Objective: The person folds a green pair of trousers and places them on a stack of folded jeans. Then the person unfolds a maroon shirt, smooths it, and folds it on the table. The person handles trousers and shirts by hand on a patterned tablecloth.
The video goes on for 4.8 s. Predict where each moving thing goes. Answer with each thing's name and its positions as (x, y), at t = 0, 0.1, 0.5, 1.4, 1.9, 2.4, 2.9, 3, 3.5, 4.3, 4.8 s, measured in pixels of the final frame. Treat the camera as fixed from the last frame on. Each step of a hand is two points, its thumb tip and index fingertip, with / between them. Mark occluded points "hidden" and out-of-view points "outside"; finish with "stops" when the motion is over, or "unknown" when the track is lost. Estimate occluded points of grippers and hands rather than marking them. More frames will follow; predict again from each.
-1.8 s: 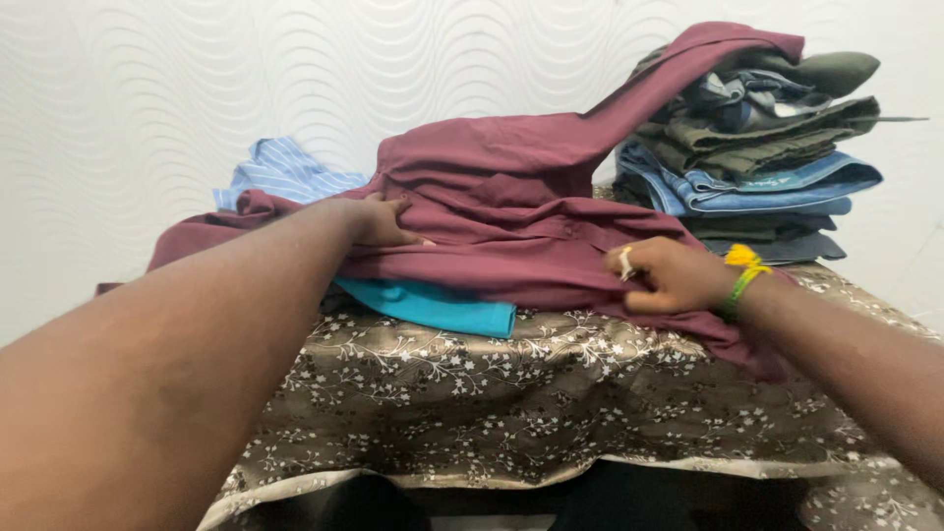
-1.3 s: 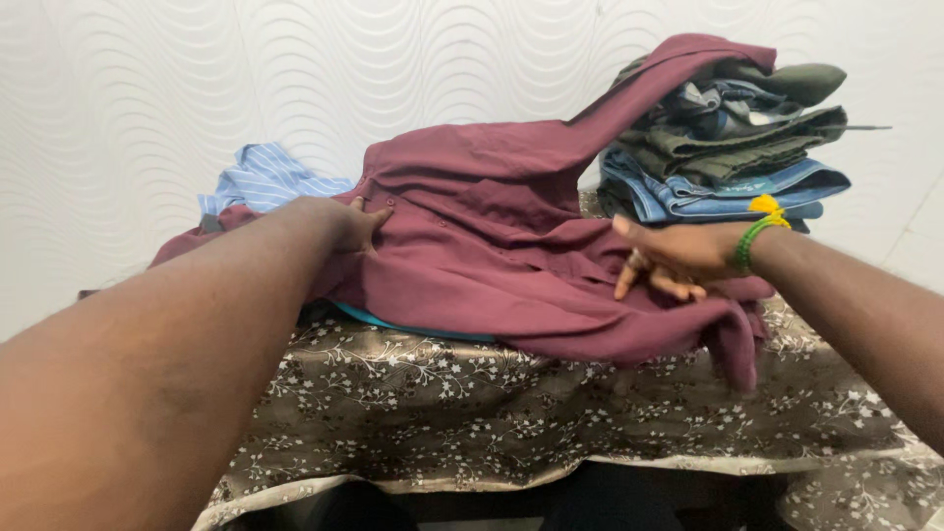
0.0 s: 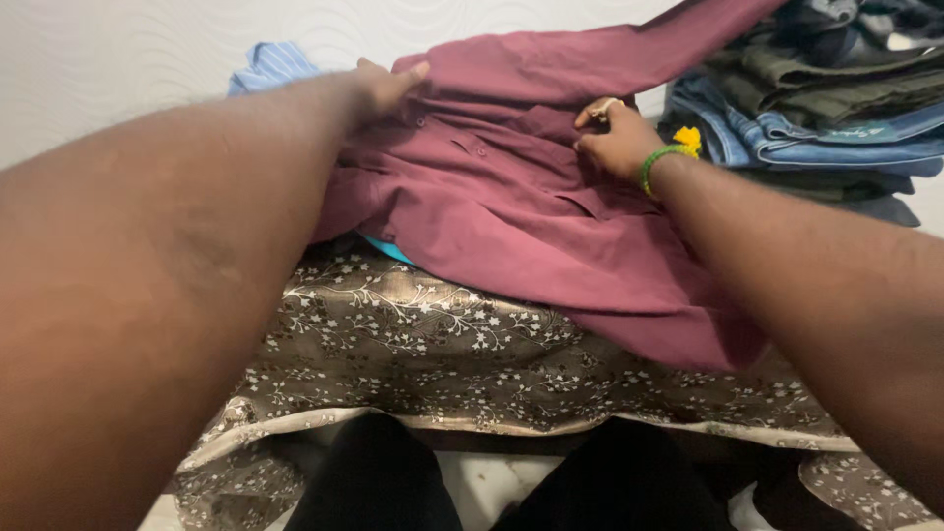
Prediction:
maroon shirt: (509, 170) (512, 169) (514, 163) (515, 152) (496, 151) (489, 157) (490, 159) (496, 157) stops
left hand: (428, 68)/(381, 81) (422, 54)/(402, 88) (404, 54)/(389, 78) (228, 92)/(221, 118) (185, 186)/(182, 184) (156, 139)/(149, 186) (103, 208)/(135, 221) (103, 183)/(132, 175) (89, 228)/(110, 251) (59, 234)/(40, 269) outside
right hand: (580, 140)/(587, 124) (577, 120)/(594, 107) (583, 43)/(622, 51) (327, 205)/(294, 137) (295, 248)/(258, 205) (290, 240)/(235, 202) (266, 198)/(297, 207) (278, 238)/(294, 216) (227, 289)/(219, 192) (243, 294)/(224, 197) (262, 295)/(233, 202)

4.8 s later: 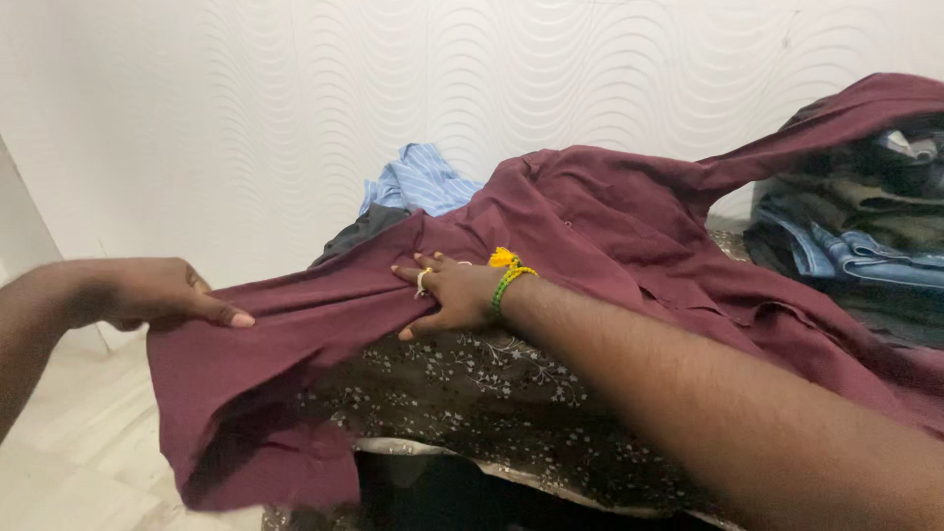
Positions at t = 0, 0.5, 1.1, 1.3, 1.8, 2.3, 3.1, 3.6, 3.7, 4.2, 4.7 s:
maroon shirt: (611, 248) (604, 251) (596, 234) (605, 233) (615, 234) (589, 260) (592, 270) (601, 272) (594, 271) (598, 272) (599, 281)
left hand: (240, 306)/(210, 323) (272, 252)/(283, 278) (386, 182)/(413, 219) (378, 232)/(405, 211) (384, 244)/(381, 239) (390, 258)/(352, 269) (407, 199)/(410, 203) (425, 218)/(416, 216) (430, 230)/(413, 219) (427, 231)/(405, 225) (404, 266)/(399, 300)
right hand: (407, 338)/(395, 264) (356, 246)/(376, 253) (396, 244)/(390, 247) (422, 234)/(404, 235) (432, 219)/(426, 226) (584, 206)/(575, 221) (695, 204)/(720, 202) (688, 252)/(689, 239) (647, 260)/(654, 238) (644, 314)/(644, 269) (701, 318)/(679, 285)

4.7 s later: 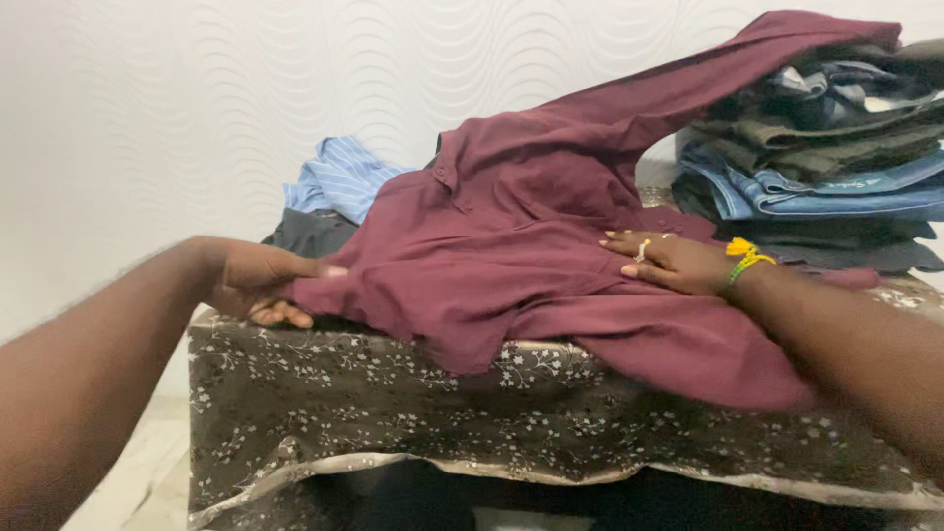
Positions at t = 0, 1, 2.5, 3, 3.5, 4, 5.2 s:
maroon shirt: (531, 251) (525, 227) (548, 242) (568, 238) (579, 240) (599, 252) (588, 261)
left hand: (331, 261)/(332, 297) (365, 152)/(339, 147) (417, 220)/(445, 214) (524, 225)/(546, 214) (574, 113)/(576, 144) (590, 120)/(586, 129) (502, 162)/(458, 125)
right hand: (629, 274)/(608, 245) (569, 254)/(570, 213) (622, 235)/(650, 238) (721, 93)/(719, 80) (691, 100)/(671, 100) (684, 210)/(683, 170) (701, 295)/(752, 311)

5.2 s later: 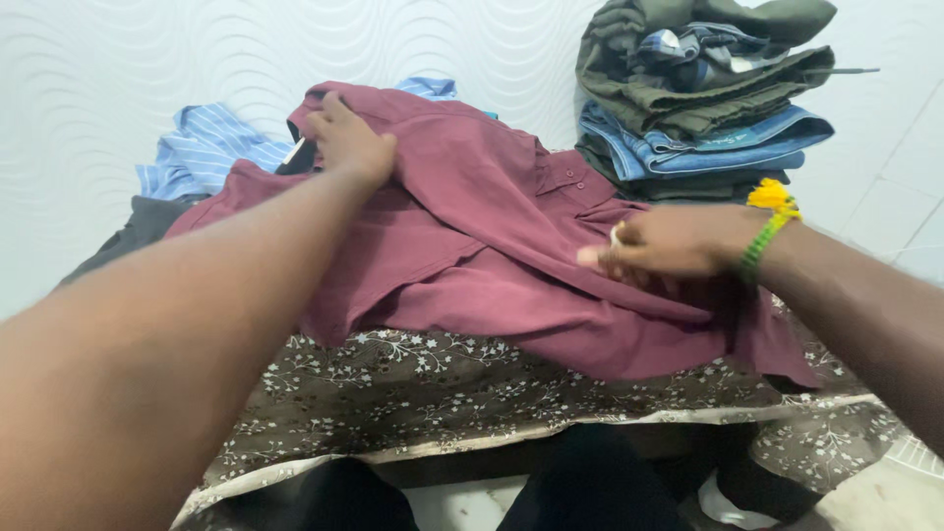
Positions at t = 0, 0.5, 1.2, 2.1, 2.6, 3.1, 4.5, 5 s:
maroon shirt: (487, 236) (462, 234) (455, 234) (446, 233) (454, 235) (472, 238) (458, 232) (461, 255)
left hand: (389, 140)/(334, 100) (422, 202)/(391, 166) (395, 221)/(374, 175) (404, 246)/(395, 195) (396, 216)/(380, 168) (390, 158)/(406, 128) (393, 206)/(414, 175) (498, 233)/(517, 218)
right hand: (591, 259)/(635, 268) (512, 242)/(521, 221) (525, 239)/(521, 224) (601, 225)/(608, 212) (609, 202)/(606, 196) (565, 205)/(539, 193) (628, 226)/(578, 219) (604, 221)/(606, 219)

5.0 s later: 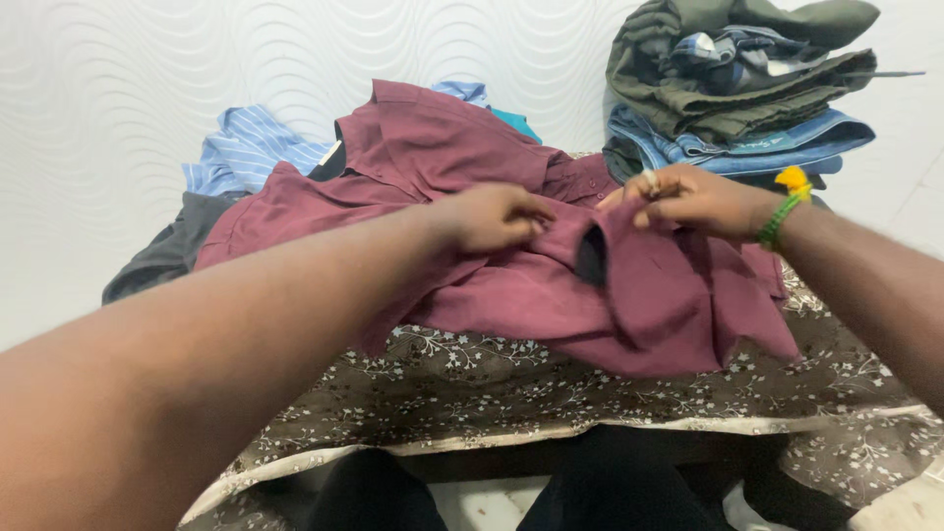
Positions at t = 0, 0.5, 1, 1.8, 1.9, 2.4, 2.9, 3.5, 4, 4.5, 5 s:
maroon shirt: (494, 258) (488, 242) (483, 236) (472, 230) (462, 233) (480, 229) (488, 226) (489, 227) (496, 224) (496, 227) (504, 230)
left hand: (532, 237)/(550, 222) (558, 247)/(561, 208) (581, 347)/(605, 336) (365, 228)/(350, 227) (329, 252)/(322, 236) (254, 300)/(297, 247) (265, 211)/(288, 196) (269, 258)/(282, 225) (295, 172)/(265, 182) (358, 143)/(347, 127) (435, 249)/(433, 196)
right hand: (641, 227)/(643, 225) (612, 240)/(595, 225) (631, 275)/(618, 271) (509, 307)/(519, 270) (489, 341)/(479, 283) (453, 322)/(415, 286) (465, 287)/(450, 264) (499, 299)/(454, 285) (550, 302)/(494, 259) (587, 300)/(585, 273) (606, 273)/(607, 236)

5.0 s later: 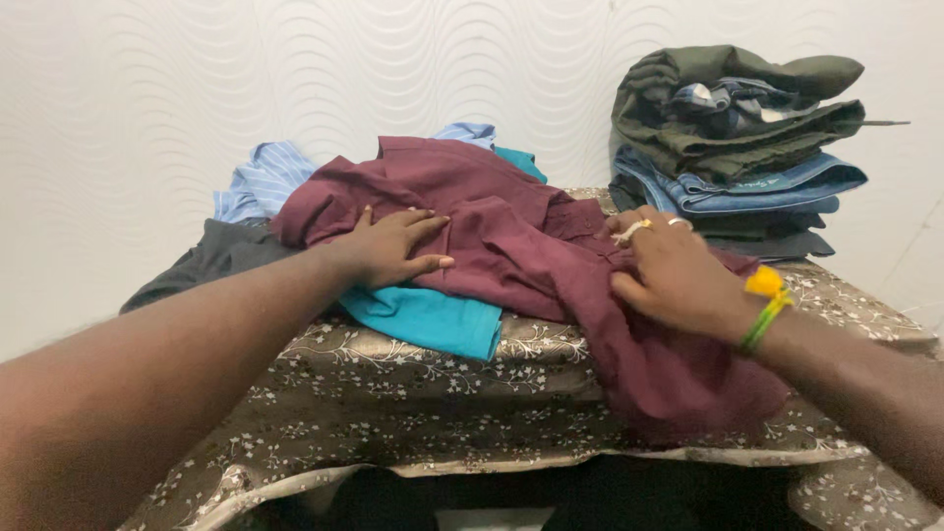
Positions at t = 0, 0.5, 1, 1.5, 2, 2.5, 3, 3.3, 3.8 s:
left hand: (443, 268)/(443, 218) (372, 242)/(397, 210) (376, 241)/(407, 209) (442, 270)/(435, 221) (421, 251)/(426, 216) (425, 264)/(445, 198) (468, 263)/(475, 223) (427, 255)/(432, 217) (354, 276)/(379, 218)
right hand: (605, 293)/(606, 259) (637, 304)/(632, 304) (645, 276)/(646, 277) (645, 326)/(636, 300) (725, 288)/(695, 271) (563, 268)/(553, 222) (481, 287)/(500, 247) (509, 298)/(521, 257) (614, 359)/(569, 295)

